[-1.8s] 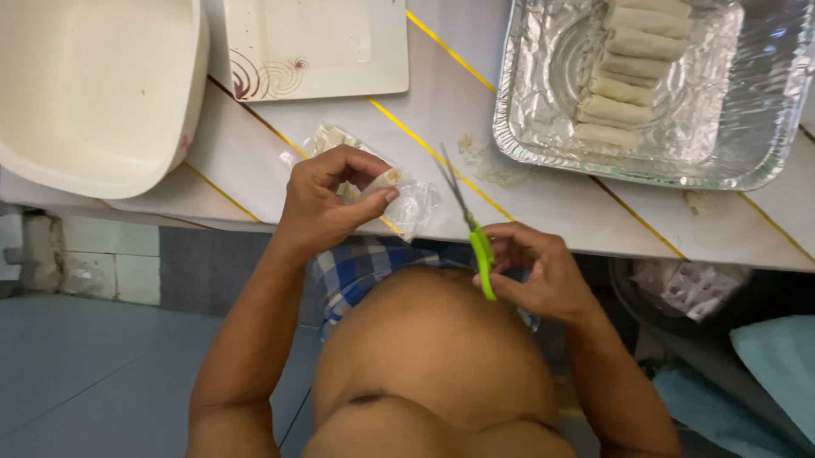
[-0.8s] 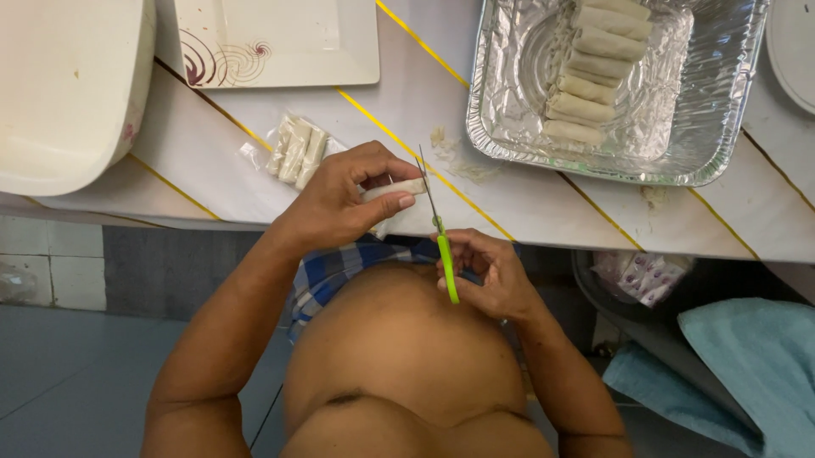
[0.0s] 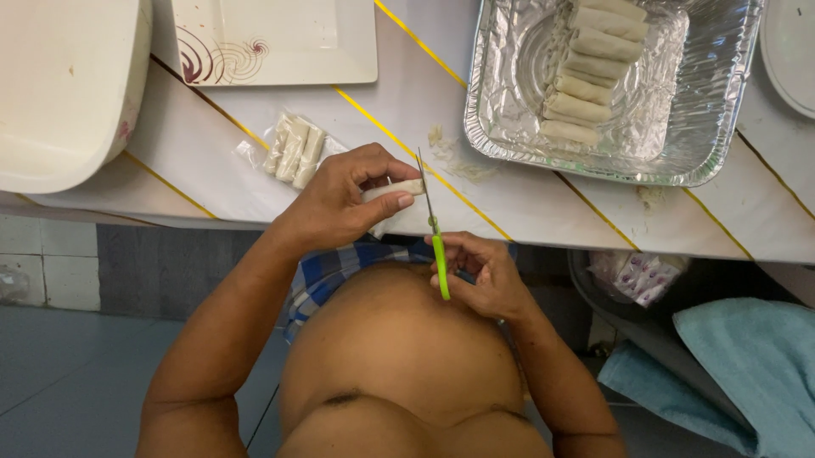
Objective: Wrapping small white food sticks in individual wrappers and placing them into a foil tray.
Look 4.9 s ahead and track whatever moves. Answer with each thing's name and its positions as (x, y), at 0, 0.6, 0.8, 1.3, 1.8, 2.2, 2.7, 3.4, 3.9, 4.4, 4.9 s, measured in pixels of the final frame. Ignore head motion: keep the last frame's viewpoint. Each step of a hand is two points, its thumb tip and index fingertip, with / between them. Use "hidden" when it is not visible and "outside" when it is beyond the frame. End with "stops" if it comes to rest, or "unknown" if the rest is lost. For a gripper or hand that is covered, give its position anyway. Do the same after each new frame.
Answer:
green-handled scissors: (434, 226) (442, 224) (442, 225) (433, 232) (433, 229) (435, 224) (451, 219) (473, 193) (474, 178) (472, 179) (478, 176)
white spring roll: (393, 190) (392, 187) (393, 185) (395, 184) (397, 186) (396, 188) (399, 185) (391, 166) stops
left hand: (409, 197)/(416, 179) (407, 194)/(419, 180) (410, 193)/(420, 173) (414, 196)/(417, 169) (417, 198)/(419, 173) (414, 196)/(421, 178) (412, 188)/(421, 173) (395, 164)/(403, 151) (401, 166)/(400, 147) (400, 167)/(389, 146) (398, 160)/(380, 143)
right hand: (432, 279)/(430, 236) (435, 279)/(432, 237) (437, 284)/(433, 241) (430, 289)/(426, 245) (428, 283)/(424, 242) (429, 277)/(428, 241) (441, 275)/(446, 235) (481, 244)/(500, 210) (494, 220)/(506, 185) (496, 219)/(506, 187) (510, 214)/(515, 187)

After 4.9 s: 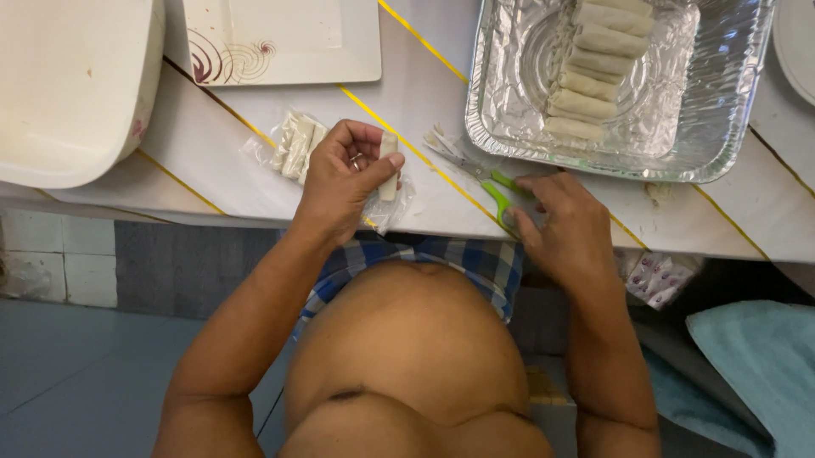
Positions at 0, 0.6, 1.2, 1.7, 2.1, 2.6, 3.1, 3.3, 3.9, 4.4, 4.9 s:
white spring roll: (388, 165) (406, 176) (411, 175) (452, 195) (428, 225) (418, 228) (414, 227) (417, 229) (420, 217) (398, 195) (393, 214)
clear plastic bag of spring rolls: (302, 146) (302, 146) (302, 146) (302, 146) (302, 146) (322, 180) (323, 178) (323, 171) (321, 172) (316, 171) (310, 171)
left hand: (401, 157)/(383, 141) (423, 178)/(394, 160) (411, 178)/(386, 158) (393, 224)/(370, 204) (383, 220)/(374, 219) (380, 229)/(375, 228) (368, 227)/(366, 227) (361, 222)/(355, 206) (363, 224)/(361, 224) (357, 233)/(354, 232) (327, 201)/(328, 198)
right hand: (515, 212)/(519, 185) (407, 201)/(430, 176) (418, 195)/(421, 174) (450, 214)/(462, 191) (432, 240)/(435, 219) (421, 243)/(423, 225) (421, 241)/(423, 224) (422, 244)/(425, 226) (428, 226)/(415, 199) (375, 201)/(374, 192) (374, 217)/(381, 216)

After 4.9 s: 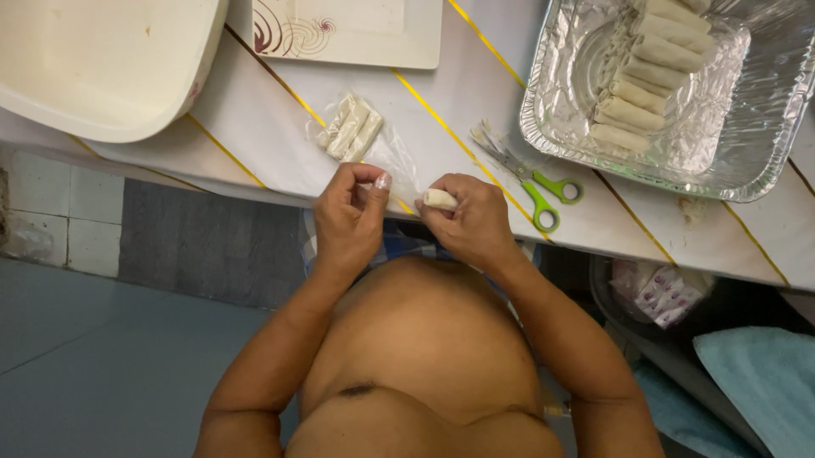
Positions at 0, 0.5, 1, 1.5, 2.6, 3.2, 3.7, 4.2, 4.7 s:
white spring roll: (441, 200) (452, 186) (468, 216) (442, 215) (418, 196) (414, 192) (412, 187) (398, 190) (388, 181)
left hand: (380, 179)/(381, 177) (404, 206)/(397, 198) (402, 192)/(403, 187) (405, 201)/(401, 197) (417, 219)/(415, 216) (420, 221)/(428, 213) (420, 217)/(420, 215) (421, 229)/(421, 227) (426, 234)/(425, 231)
right hand: (421, 201)/(428, 201) (433, 184)/(434, 187) (466, 228)/(455, 193) (428, 218)/(446, 203) (427, 202)/(436, 193) (433, 208)/(443, 196) (423, 214)/(435, 194) (419, 219)/(428, 201) (392, 208)/(412, 168)

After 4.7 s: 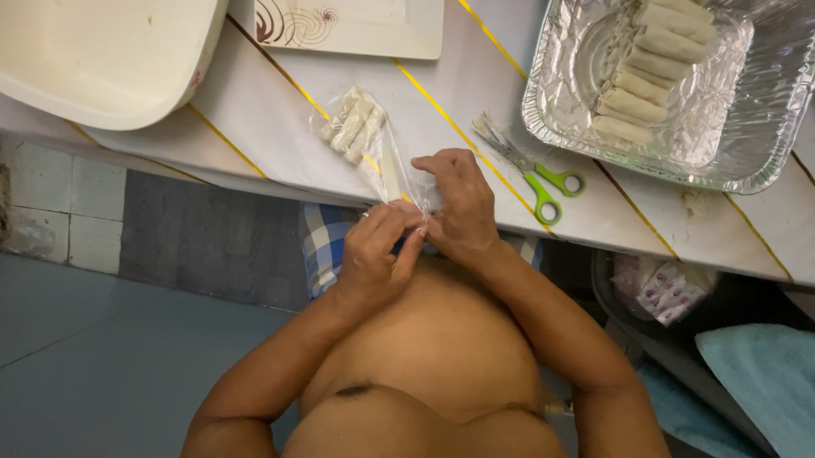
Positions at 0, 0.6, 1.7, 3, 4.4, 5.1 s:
white spring roll: (391, 172) (376, 159) (373, 159) (379, 148) (389, 139) (393, 138)
clear plastic bag of spring rolls: (374, 150) (371, 153) (372, 159) (382, 146) (392, 146) (393, 143)
left hand: (429, 225)/(427, 222) (424, 232)/(422, 229) (427, 238)/(421, 237) (368, 154)/(338, 101) (383, 152)/(377, 132) (386, 144)/(383, 126)
right hand: (395, 200)/(415, 159) (389, 172)/(405, 151) (397, 166)/(411, 151) (408, 126)/(403, 124) (427, 132)/(422, 127) (407, 140)/(410, 137)

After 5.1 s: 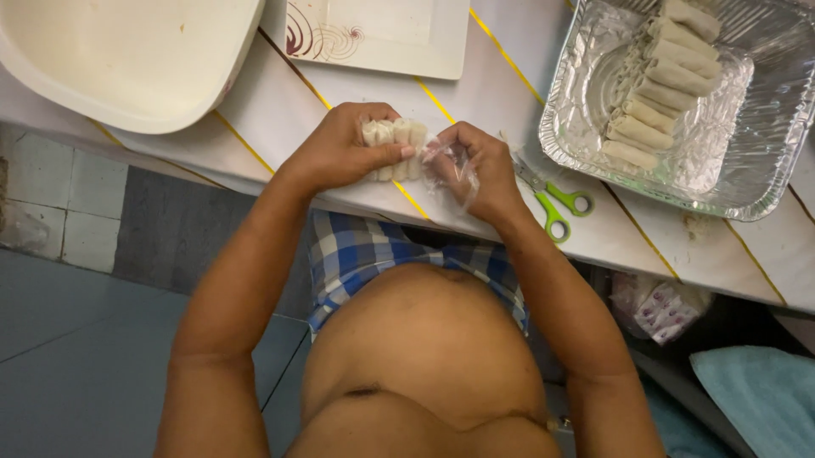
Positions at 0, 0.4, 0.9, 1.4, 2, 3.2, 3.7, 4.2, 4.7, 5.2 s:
white spring roll: (416, 150) (403, 163) (405, 161) (399, 163) (405, 159) (405, 161) (402, 156) (407, 154) (395, 153) (392, 152)
clear plastic bag of spring rolls: (416, 155) (400, 162) (399, 161) (392, 163) (396, 158) (400, 159) (400, 156) (417, 161) (411, 161) (408, 157)
left hand: (410, 156)/(407, 139) (382, 155)/(365, 116) (429, 219)/(404, 181) (442, 218)/(439, 215) (414, 206)/(411, 187) (365, 159)/(346, 108) (378, 188)/(355, 105) (405, 195)/(415, 108) (399, 189)/(413, 126) (397, 200)/(400, 107)
right hand: (429, 153)/(432, 150) (417, 164)/(431, 165) (410, 193)/(437, 173) (422, 186)/(431, 170) (432, 164)/(434, 165) (414, 181)/(439, 160) (423, 173)/(442, 163) (448, 162)/(459, 163) (470, 177)/(474, 166) (551, 230)/(574, 204)

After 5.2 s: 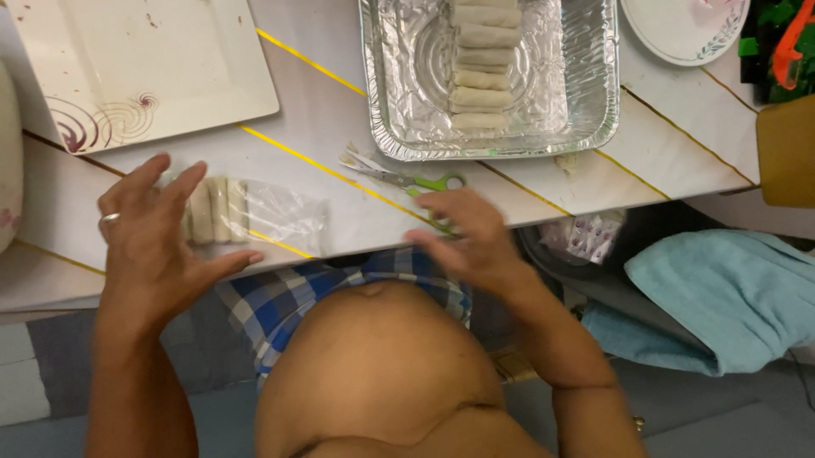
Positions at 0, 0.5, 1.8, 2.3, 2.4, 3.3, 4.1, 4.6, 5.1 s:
white spring roll: (481, 79) (481, 79) (479, 82) (480, 85) (479, 87) (471, 89) (251, 215) (226, 205) (225, 204)
left hand: (253, 262)/(205, 172) (273, 252)/(203, 169) (268, 246)/(199, 167) (265, 246)/(197, 173) (266, 244)/(197, 173) (220, 209)/(177, 169) (246, 240)/(227, 204) (222, 216)/(204, 200) (225, 215)/(206, 199)
right hand: (408, 236)/(417, 204) (535, 120)/(547, 103) (502, 82)/(519, 73) (495, 91)/(517, 74) (495, 93)/(512, 74) (484, 95)/(494, 85) (242, 224)/(235, 203) (295, 206)/(276, 196) (313, 191)/(297, 188)

